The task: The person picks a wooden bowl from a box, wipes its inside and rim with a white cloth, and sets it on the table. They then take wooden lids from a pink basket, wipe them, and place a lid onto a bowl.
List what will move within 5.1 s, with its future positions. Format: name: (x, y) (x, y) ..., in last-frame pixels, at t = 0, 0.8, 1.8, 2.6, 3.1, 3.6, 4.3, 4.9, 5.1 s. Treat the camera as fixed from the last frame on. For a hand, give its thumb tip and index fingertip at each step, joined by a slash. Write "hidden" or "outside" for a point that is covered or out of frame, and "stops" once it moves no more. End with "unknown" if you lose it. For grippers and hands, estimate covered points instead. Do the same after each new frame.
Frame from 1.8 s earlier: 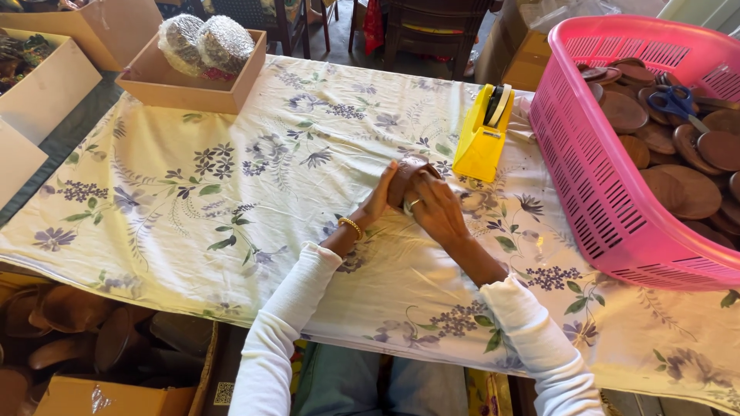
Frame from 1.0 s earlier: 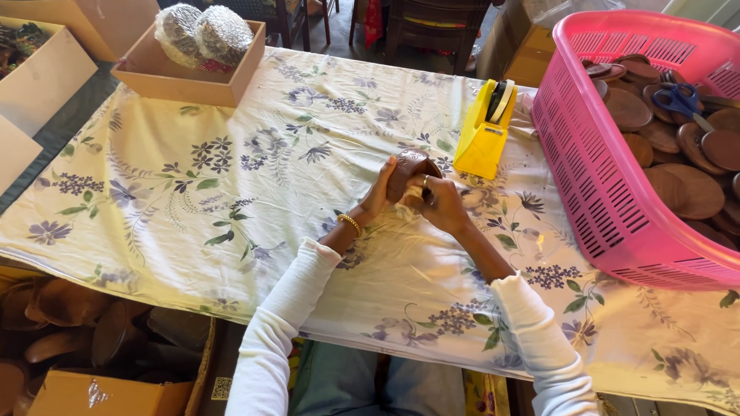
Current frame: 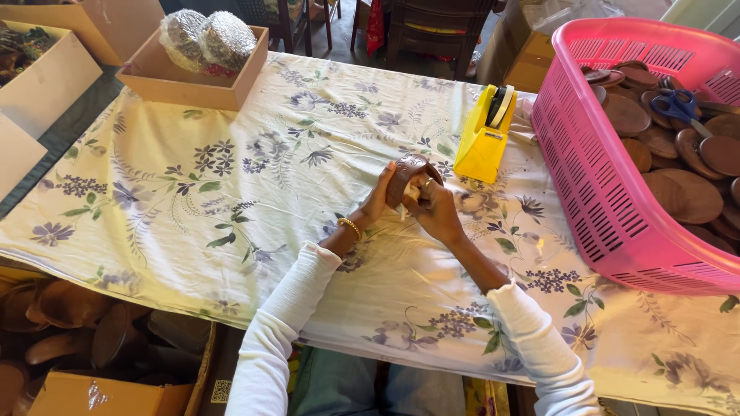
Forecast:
brown wooden bowl: (410, 181) (413, 177) (409, 166) (425, 195) (414, 195) (421, 188) stops
white wiping cloth: (413, 192) (427, 163) (428, 174) (446, 160) (408, 179) (403, 194) (408, 191) (434, 172) (432, 169)
left hand: (392, 163)/(421, 168) (418, 182)/(411, 146) (419, 183)/(400, 143) (435, 220)/(422, 172) (420, 201)/(416, 193) (427, 206)/(425, 191) (421, 210)/(421, 196) (426, 211)/(425, 202) (421, 207)/(420, 199)
right hand: (405, 197)/(407, 184) (428, 174)/(434, 149) (429, 174)/(427, 176) (454, 163)/(457, 163) (416, 189)/(405, 170) (396, 204)/(399, 180) (396, 198)/(395, 177) (432, 183)/(424, 167) (394, 208)/(390, 187)

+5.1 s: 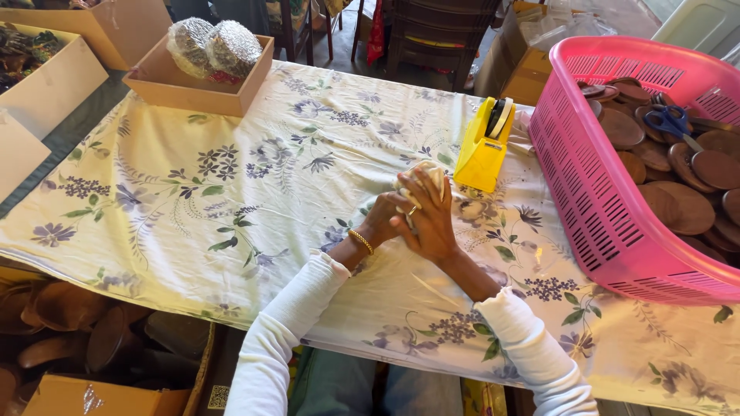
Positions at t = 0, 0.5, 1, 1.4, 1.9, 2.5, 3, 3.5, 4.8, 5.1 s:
brown wooden bowl: (419, 199) (437, 202) (427, 201) (440, 195) (429, 195) (426, 195) (424, 197) (420, 197) (419, 198) (425, 190)
white wiping cloth: (430, 177) (441, 183) (439, 184) (456, 172) (450, 175) (444, 173) (457, 170) (434, 185) (432, 182) (428, 178)
left hand: (419, 214)/(418, 206) (434, 216)/(426, 211) (426, 215)/(427, 205) (439, 217)/(432, 207) (431, 201)/(431, 195) (428, 199)/(425, 169) (430, 211)/(419, 178) (427, 218)/(416, 184) (430, 213)/(416, 183) (432, 204)/(408, 176)
right hand: (393, 215)/(389, 194) (458, 173)/(440, 173) (420, 199)/(417, 180) (467, 177)/(448, 170) (465, 175)/(439, 172) (460, 171)/(452, 186) (471, 169)/(469, 155) (446, 177)/(431, 179) (449, 182)/(429, 177) (462, 175)/(439, 169)

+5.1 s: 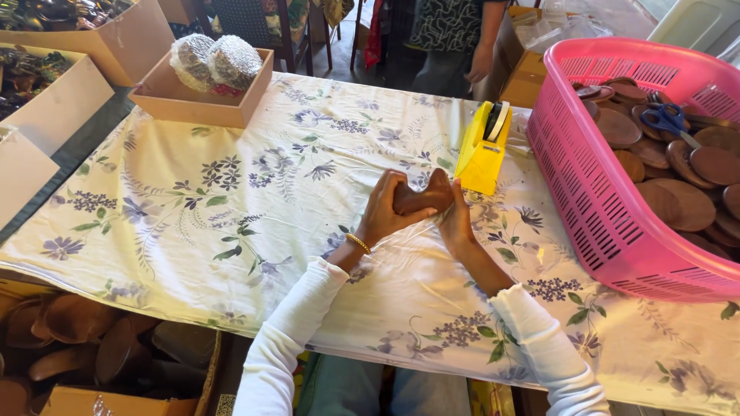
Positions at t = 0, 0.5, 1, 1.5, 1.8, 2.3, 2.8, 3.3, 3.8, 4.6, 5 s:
brown wooden bowl: (423, 196) (415, 208) (412, 212) (431, 194) (414, 195) (418, 192) (422, 195) (417, 193) (416, 193) (428, 213) (438, 209)
white wiping cloth: (425, 184) (418, 177) (408, 198) (452, 178) (410, 193) (405, 198) (401, 206) (405, 196) (427, 189) (417, 224) (456, 221)
left hand: (430, 210)/(406, 183) (418, 218)/(418, 203) (423, 219)/(417, 205) (430, 218)/(407, 215) (421, 214)/(403, 211) (426, 229)/(424, 208) (416, 225)/(419, 211) (424, 227)/(423, 216) (425, 230)/(425, 218) (416, 227)/(419, 222) (425, 226)/(433, 219)
right hand: (459, 181)/(437, 175) (411, 204)/(405, 192) (421, 201)/(414, 184) (461, 186)/(447, 189) (411, 212)/(412, 182) (417, 204)/(406, 181) (403, 212)/(400, 183) (403, 217)/(394, 193) (429, 206)/(421, 179) (412, 218)/(412, 192) (461, 179)/(449, 195)

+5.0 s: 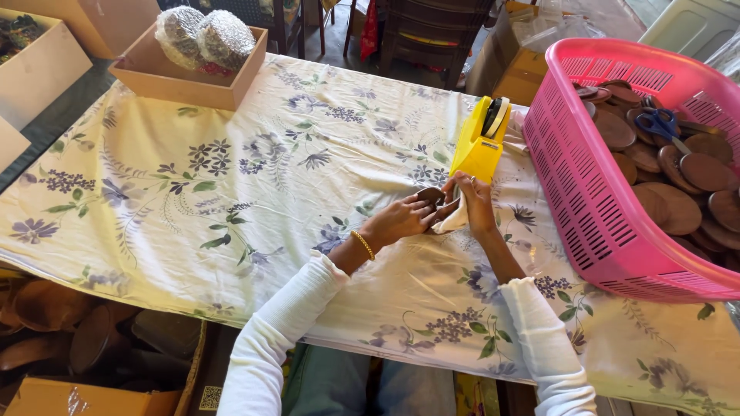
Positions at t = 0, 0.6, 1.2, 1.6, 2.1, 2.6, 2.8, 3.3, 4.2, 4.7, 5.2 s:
brown wooden bowl: (435, 202) (428, 199) (442, 202) (416, 196) (427, 198) (426, 207) (416, 206) (423, 184) (413, 182) (428, 184) (412, 183)
white wiping cloth: (453, 215) (423, 234) (501, 168) (425, 179) (429, 174) (440, 189) (430, 192) (450, 188) (426, 170) (441, 166) (408, 180)
left hand: (421, 219)/(429, 212) (413, 214)/(423, 210) (428, 225)/(429, 208) (424, 208)/(418, 179) (425, 218)/(429, 189) (418, 222)/(417, 196) (418, 220)/(416, 197) (418, 212)/(414, 197) (401, 169)/(418, 177) (417, 189)/(419, 201) (404, 178)/(413, 184)
right hand: (460, 173)/(447, 188) (418, 202)/(427, 203) (506, 165)/(521, 170) (421, 200)/(425, 180) (433, 188)/(432, 176) (452, 176)/(441, 179) (444, 185)/(436, 173) (453, 184)/(453, 207) (406, 210)/(426, 164) (416, 203)/(451, 159) (403, 208)/(414, 175)

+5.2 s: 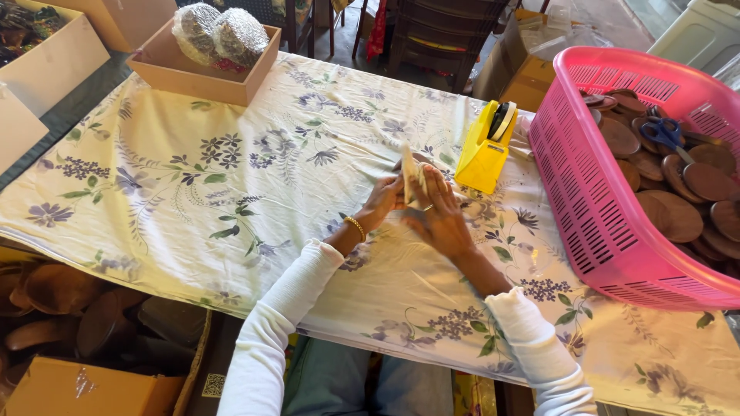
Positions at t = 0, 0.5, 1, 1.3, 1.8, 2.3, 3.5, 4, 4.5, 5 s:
brown wooden bowl: (416, 183) (420, 188) (424, 189) (421, 187) (423, 177) (428, 173) (405, 170) (403, 182) (406, 186) (411, 185)
white wiping cloth: (413, 179) (426, 173) (434, 171) (423, 171) (450, 172) (458, 165) (417, 203) (412, 196) (415, 192) (440, 182)
left hand: (408, 178)/(418, 184) (417, 174)/(430, 186) (420, 176)/(431, 187) (418, 174)/(428, 185) (401, 158)/(418, 168) (404, 162)/(424, 165) (407, 175)/(405, 159) (394, 175)/(418, 174) (396, 172)/(420, 172) (389, 172)/(424, 170)
right hand: (408, 206)/(419, 174) (438, 191)/(439, 169) (446, 186)/(440, 170) (422, 199)/(425, 171) (427, 201)/(458, 169) (448, 195)/(458, 163) (424, 209)/(421, 197) (395, 222)/(411, 192) (414, 213)/(411, 188) (441, 194)/(456, 178)

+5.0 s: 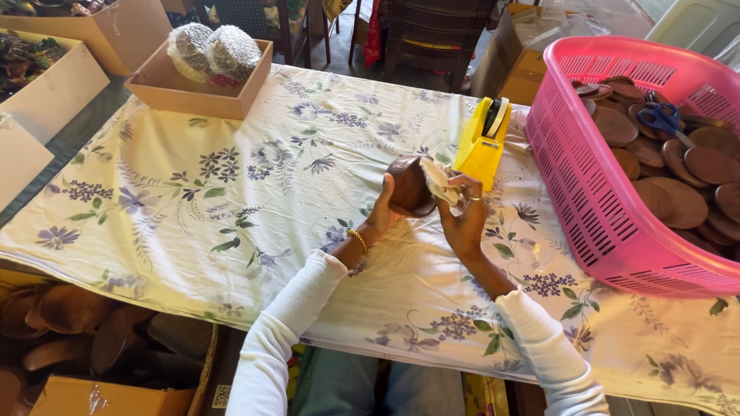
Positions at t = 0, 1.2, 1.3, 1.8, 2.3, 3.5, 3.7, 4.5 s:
brown wooden bowl: (409, 186) (420, 197) (417, 196) (413, 192) (416, 188) (423, 214) (420, 202) (425, 194)
white wiping cloth: (437, 181) (440, 188) (428, 187) (422, 189) (409, 193) (430, 188) (448, 184) (421, 206)
left hand: (387, 174)/(422, 171) (399, 180)/(430, 180) (396, 181)/(429, 181) (392, 177)/(422, 177) (393, 179)/(422, 184) (408, 188)/(426, 186) (400, 180)/(429, 186) (411, 187)/(434, 191)
right hand: (438, 193)/(453, 176) (452, 188)/(457, 182) (438, 195)/(444, 186) (406, 227)/(425, 193) (400, 240)/(407, 194) (440, 199)/(429, 184) (448, 194)/(456, 172) (425, 214)/(429, 197)

